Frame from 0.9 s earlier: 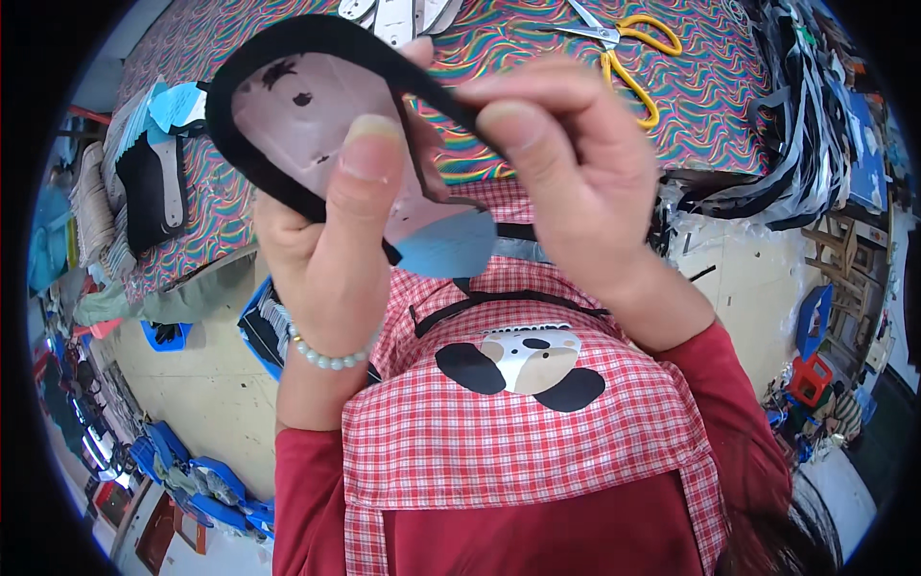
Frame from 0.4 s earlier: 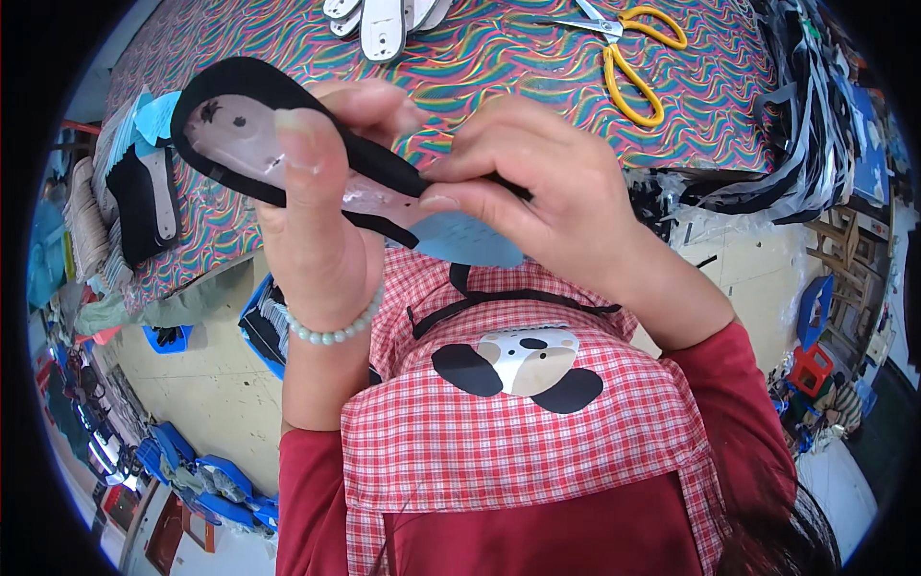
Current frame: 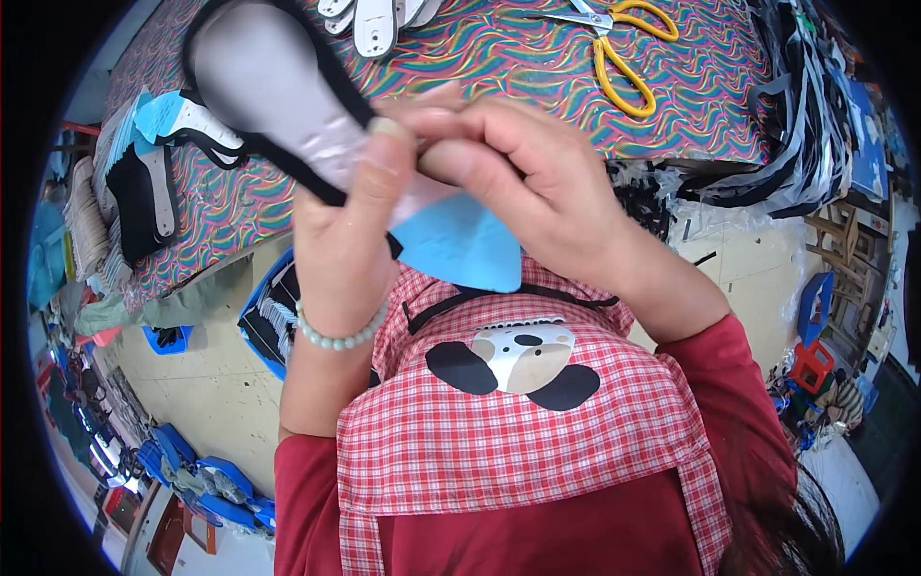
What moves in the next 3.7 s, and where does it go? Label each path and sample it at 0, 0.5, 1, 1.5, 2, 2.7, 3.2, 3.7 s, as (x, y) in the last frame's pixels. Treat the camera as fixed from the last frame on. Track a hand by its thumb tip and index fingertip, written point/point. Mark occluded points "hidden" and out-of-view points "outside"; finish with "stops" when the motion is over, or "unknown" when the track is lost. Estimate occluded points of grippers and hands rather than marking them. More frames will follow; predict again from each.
white insole with blue toe and black edging: (341, 156) (319, 143) (327, 117) (319, 114) (338, 123) (352, 132) (322, 205) (205, 121)
yellow-handled scissors: (604, 26) (604, 26) (604, 26) (637, 64) (505, 183) (618, 49) stops
black fabric strip: (465, 165) (431, 156) (441, 91) (437, 76) (418, 113) (449, 67) (449, 67) (576, 155)
left hand: (377, 119)/(424, 106) (360, 124)/(405, 94) (329, 111)/(383, 92) (323, 87)/(377, 56) (326, 107)/(398, 71) (181, 106)/outside (318, 216)/(351, 96) (234, 152)/(237, 119)
right hand: (449, 161)/(453, 148) (429, 182)/(431, 169) (637, 51)/(646, 20) (641, 97)/(648, 54) (477, 249)/(486, 115) (478, 143)/(492, 138) (458, 131)/(457, 92) (622, 193)/(620, 180)

